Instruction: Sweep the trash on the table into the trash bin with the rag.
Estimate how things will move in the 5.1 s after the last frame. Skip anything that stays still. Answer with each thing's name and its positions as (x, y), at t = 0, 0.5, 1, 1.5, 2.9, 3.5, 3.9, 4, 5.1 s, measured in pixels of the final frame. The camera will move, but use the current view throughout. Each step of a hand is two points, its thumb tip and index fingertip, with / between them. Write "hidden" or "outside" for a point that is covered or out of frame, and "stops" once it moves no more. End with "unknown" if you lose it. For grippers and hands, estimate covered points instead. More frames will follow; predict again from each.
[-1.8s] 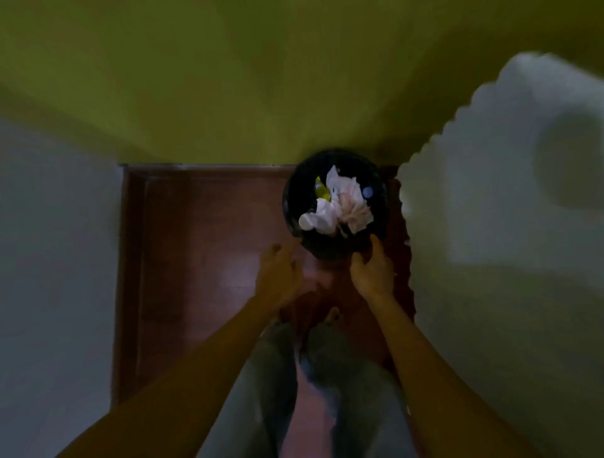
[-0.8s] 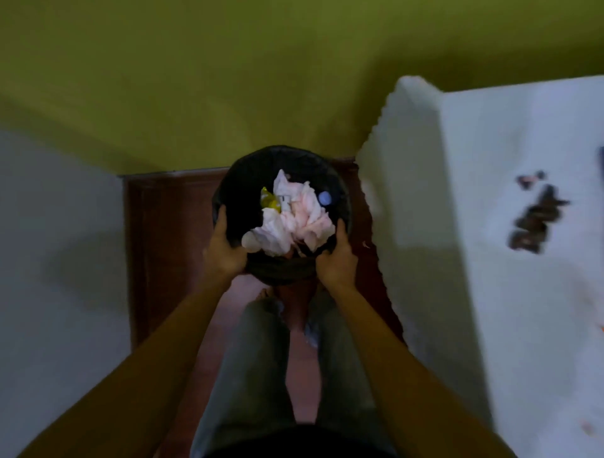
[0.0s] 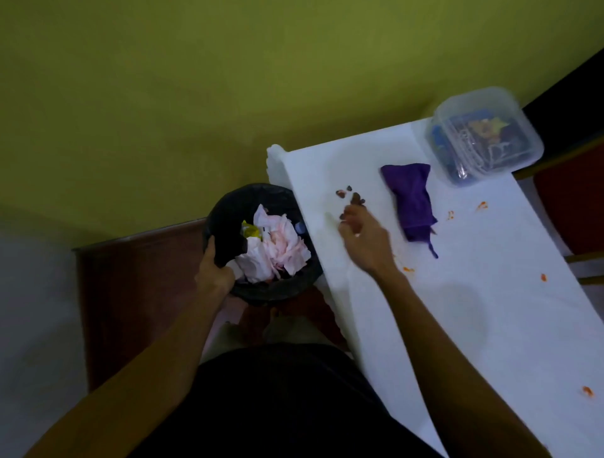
black trash bin: (264, 243) (283, 238) (282, 239) (273, 249) (251, 266) (216, 275) (213, 279) (212, 276) (213, 253)
purple rag: (411, 200) (410, 198) (344, 216) (325, 234) (358, 204) stops
pile of brown cereal pieces: (353, 199) (353, 199) (313, 232) (299, 239) (257, 258) (218, 264) (213, 268) (211, 266) (214, 247)
left hand: (222, 266)/(210, 237) (246, 267)/(239, 234) (245, 262)/(239, 234) (237, 275)/(230, 246) (209, 313)/(196, 281) (175, 324)/(158, 295) (166, 314)/(157, 287) (167, 306)/(158, 281) (184, 274)/(177, 255)
right hand: (344, 226)/(349, 207) (401, 198)/(416, 180) (340, 215)/(345, 190) (316, 236)/(327, 208) (299, 235)/(295, 224) (251, 269)/(259, 241) (255, 276)/(255, 252) (255, 274)/(254, 252) (243, 256)/(241, 241)

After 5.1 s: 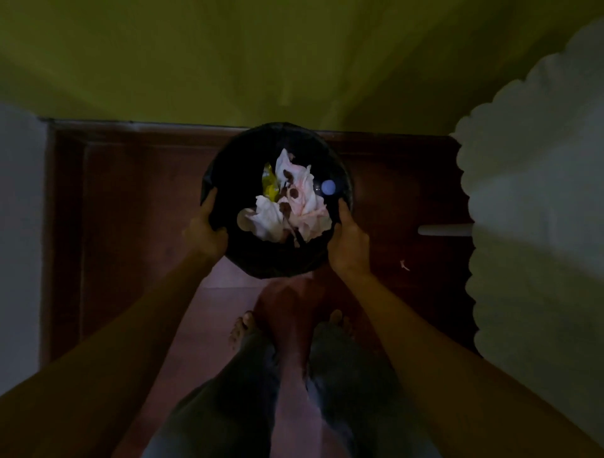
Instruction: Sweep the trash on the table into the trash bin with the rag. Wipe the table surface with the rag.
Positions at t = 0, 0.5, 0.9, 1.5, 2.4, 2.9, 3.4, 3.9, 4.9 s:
black trash bin: (277, 199) (290, 173) (290, 173) (290, 173) (290, 173) (290, 173) (290, 173) hidden hidden
pile of brown cereal pieces: (288, 195) (316, 198) hidden hidden hidden hidden hidden hidden hidden
left hand: (218, 231)/(213, 189) (244, 295)/(256, 223) unknown
right hand: (339, 231)/(343, 198) (396, 291)/(378, 261) unknown

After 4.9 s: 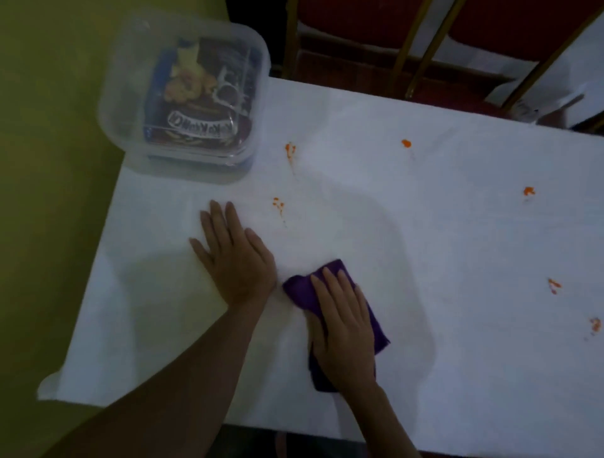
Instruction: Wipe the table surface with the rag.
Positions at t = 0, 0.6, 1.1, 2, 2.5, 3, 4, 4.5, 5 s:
purple rag: (336, 319) (321, 237) (302, 202) (363, 227) (400, 273) (465, 186) (400, 209) (428, 220) (534, 226)
left hand: (245, 233)/(225, 209) (236, 234)/(214, 208) (230, 234)/(209, 210) (224, 239)/(207, 213) (299, 241)/(280, 212) (355, 223)/(333, 202) (356, 224)/(333, 201) (360, 222)/(339, 198) (434, 267)/(414, 240)
right hand: (314, 312)/(317, 279) (304, 235)/(301, 213) (279, 194)/(278, 172) (345, 214)/(356, 194) (385, 259)/(390, 233) (457, 161)/(474, 145) (380, 208)/(372, 184) (411, 215)/(406, 189) (532, 208)/(544, 195)

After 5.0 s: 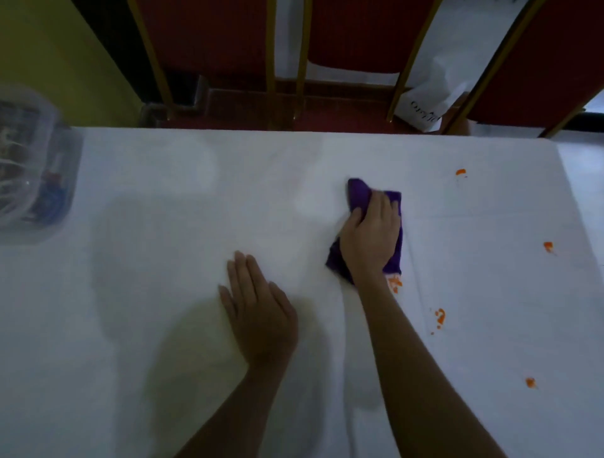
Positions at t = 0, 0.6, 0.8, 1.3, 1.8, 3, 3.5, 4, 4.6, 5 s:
purple rag: (370, 229) (346, 264) (332, 237) (363, 188) (340, 237) (377, 269) (470, 332) (469, 324) (464, 357) (536, 406)
left hand: (266, 288)/(245, 264) (268, 286)/(247, 262) (270, 287)/(248, 262) (271, 283)/(249, 258) (270, 282)/(248, 258) (265, 299)/(256, 266) (317, 340)/(315, 305) (344, 343)/(334, 308) (338, 340)/(332, 307) (408, 347)/(406, 311)
right hand: (358, 213)/(373, 198) (328, 250)/(331, 230) (315, 223)/(318, 204) (350, 167)/(358, 153) (326, 224)/(325, 205) (369, 256)/(378, 235) (472, 316)/(481, 306) (462, 306)/(470, 290) (450, 339)/(460, 316) (514, 405)/(504, 370)

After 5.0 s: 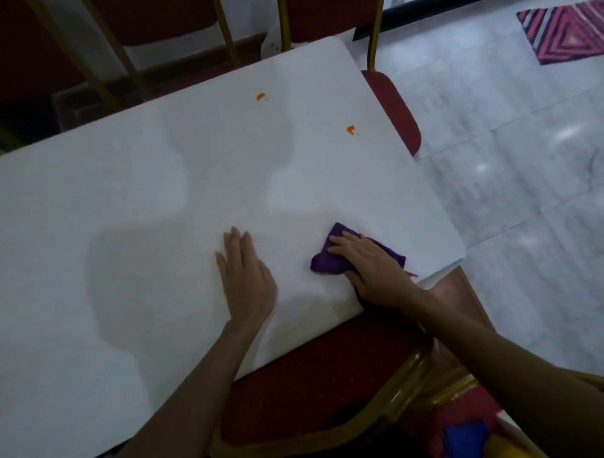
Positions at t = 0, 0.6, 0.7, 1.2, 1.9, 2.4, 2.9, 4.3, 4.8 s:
purple rag: (359, 263) (407, 208) (396, 188) (402, 194) (366, 160) (332, 147) (279, 132) (285, 189) (236, 107)
left hand: (252, 264)/(240, 236) (292, 187)/(273, 170) (291, 185)/(272, 169) (289, 185)/(270, 169) (290, 184)/(272, 167) (290, 184)/(270, 167) (289, 185)/(270, 169) (242, 237)/(215, 228) (241, 237)/(214, 227)
right hand: (345, 269)/(330, 247) (390, 202)/(395, 182) (379, 177)/(389, 159) (383, 187)/(390, 166) (352, 152)/(354, 133) (316, 143)/(313, 124) (265, 135)/(250, 118) (268, 194)/(255, 177) (217, 107)/(206, 88)

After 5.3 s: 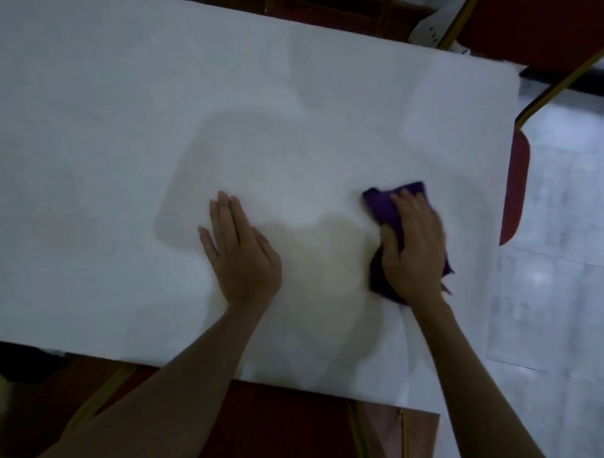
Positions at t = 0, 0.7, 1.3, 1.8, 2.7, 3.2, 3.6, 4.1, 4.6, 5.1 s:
purple rag: (408, 240) (420, 342) (362, 280) (244, 282) (241, 169) (129, 233) (149, 94) (166, 195) (114, 267) outside
left hand: (249, 231)/(228, 201) (248, 245)/(232, 211) (162, 226)/(155, 203) (106, 196)/(84, 170) (27, 185)/(5, 159) (23, 183)/outside (26, 184)/(2, 158) (19, 184)/(1, 158) outside outside
right hand: (391, 231)/(396, 200) (407, 321)/(427, 298) (354, 266)/(373, 240) (234, 278)/(223, 248) (226, 152)/(245, 125) (119, 231)/(108, 199) (121, 77)/(138, 51) (147, 186)/(150, 157) (104, 267)/(91, 236) outside

